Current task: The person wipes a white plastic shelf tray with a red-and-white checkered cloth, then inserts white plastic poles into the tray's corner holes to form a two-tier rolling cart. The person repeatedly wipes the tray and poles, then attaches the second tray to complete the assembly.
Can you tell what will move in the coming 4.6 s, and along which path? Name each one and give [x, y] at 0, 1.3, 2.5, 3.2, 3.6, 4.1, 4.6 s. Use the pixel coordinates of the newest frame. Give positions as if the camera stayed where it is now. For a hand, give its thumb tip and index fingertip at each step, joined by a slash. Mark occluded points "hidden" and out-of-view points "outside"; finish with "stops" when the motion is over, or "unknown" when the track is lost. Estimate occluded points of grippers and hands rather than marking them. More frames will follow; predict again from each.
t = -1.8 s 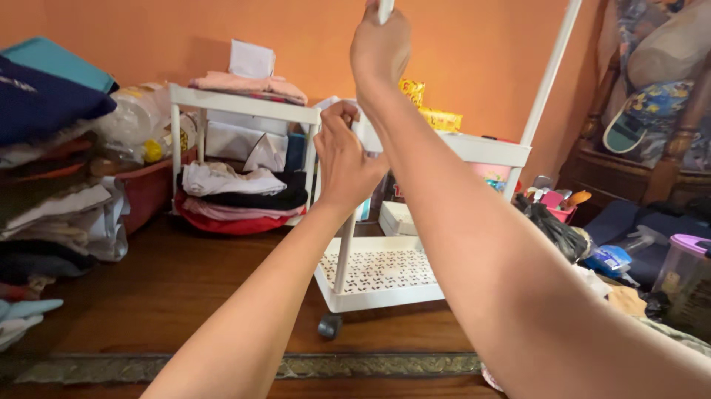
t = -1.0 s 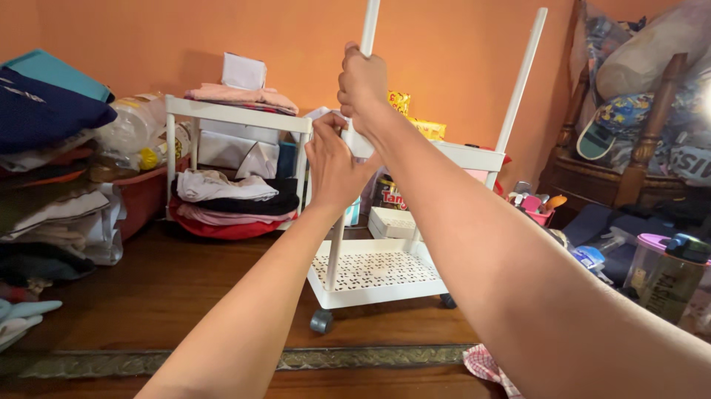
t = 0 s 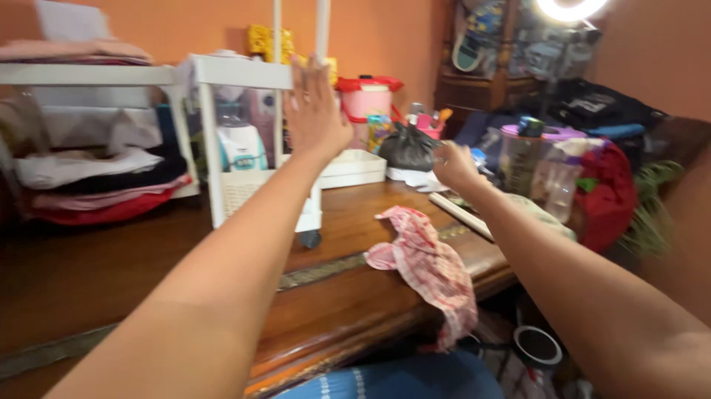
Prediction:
white plastic rolling cart: [256, 155] [268, 186] [268, 186] [268, 186] [268, 186] [268, 186] [231, 149]
white plastic pole: [455, 213] [381, 193] hidden [378, 222] [372, 184] [347, 129] [244, 17]
red-and-white checkered cloth: [428, 266] [425, 263] [391, 236] [435, 260] [441, 260] [408, 250] [408, 250]
left hand: [341, 116]/[322, 59] [368, 206]/[354, 202] [370, 241]/[368, 240] [370, 222]/[358, 216] [347, 190]/[338, 208] [334, 188]/[333, 198] [175, 100]/[180, 102]
right hand: [440, 165]/[439, 154] [422, 218]/[417, 211] [406, 187]/[402, 193] [411, 241]/[410, 232] [413, 209]/[427, 186] [335, 155]/[334, 150] outside

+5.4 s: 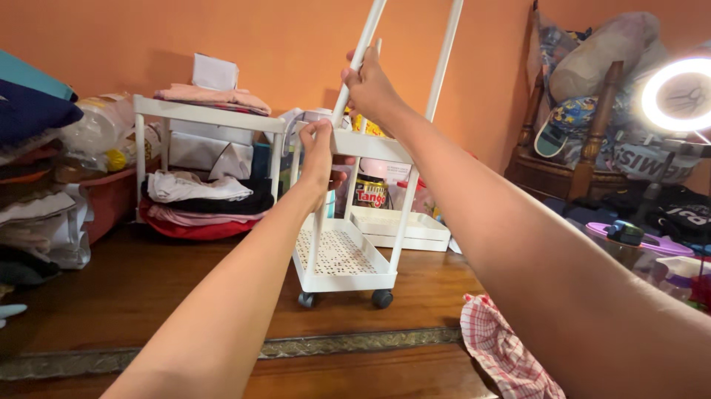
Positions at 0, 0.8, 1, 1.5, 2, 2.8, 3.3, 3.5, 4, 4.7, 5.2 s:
white plastic rolling cart: [347, 211] [349, 216] [356, 221] [351, 212] [355, 212] [351, 221] [360, 232] [365, 234] [364, 245] stops
white plastic pole: [360, 53] [350, 48] [361, 54] [395, 66] [431, 86] [423, 139] hidden hidden hidden hidden hidden
white plastic pole: [530, 323] [530, 323] [530, 323] [530, 323] [530, 323] [530, 323] [530, 323] [530, 323] [530, 323] [501, 298] [473, 303]
red-and-white checkered cloth: [502, 352] [502, 352] [502, 352] [502, 352] [502, 352] [502, 352] [502, 352] [502, 352] [502, 333] [517, 352] [501, 347]
left hand: [322, 126]/[325, 134] [326, 127]/[333, 124] [337, 131]/[343, 131] [381, 142]/[372, 139] [423, 157]/[404, 141] [343, 282]/[337, 277] [378, 267]/[369, 265] [389, 261]/[381, 249] [460, 289]/[454, 296] [449, 292]/[446, 280] [456, 298]/[462, 272]
right hand: [343, 73]/[349, 63] [341, 83]/[341, 94] [350, 84]/[346, 97] [391, 90]/[382, 100] [422, 107]/[414, 117] [393, 287]/[413, 271] [503, 292]/[509, 277] [536, 329]/[535, 315] [530, 314]/[531, 311] [519, 317]/[545, 314] [512, 331]/[503, 315]

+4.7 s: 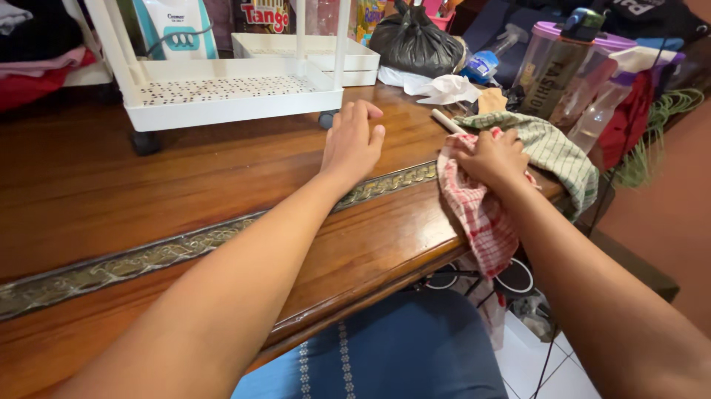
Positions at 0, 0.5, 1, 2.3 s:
white plastic pole: [453, 126] [424, 135] [466, 164] [497, 89]
red-and-white checkered cloth: [480, 199] [482, 203] [475, 213] [438, 152]
left hand: [380, 130]/[375, 115] [390, 136]/[397, 99] [402, 168]/[399, 144] [419, 136]/[415, 144]
right hand: [457, 149]/[484, 140] [451, 166]/[442, 149] [426, 168]/[425, 147] [459, 86]/[448, 92]

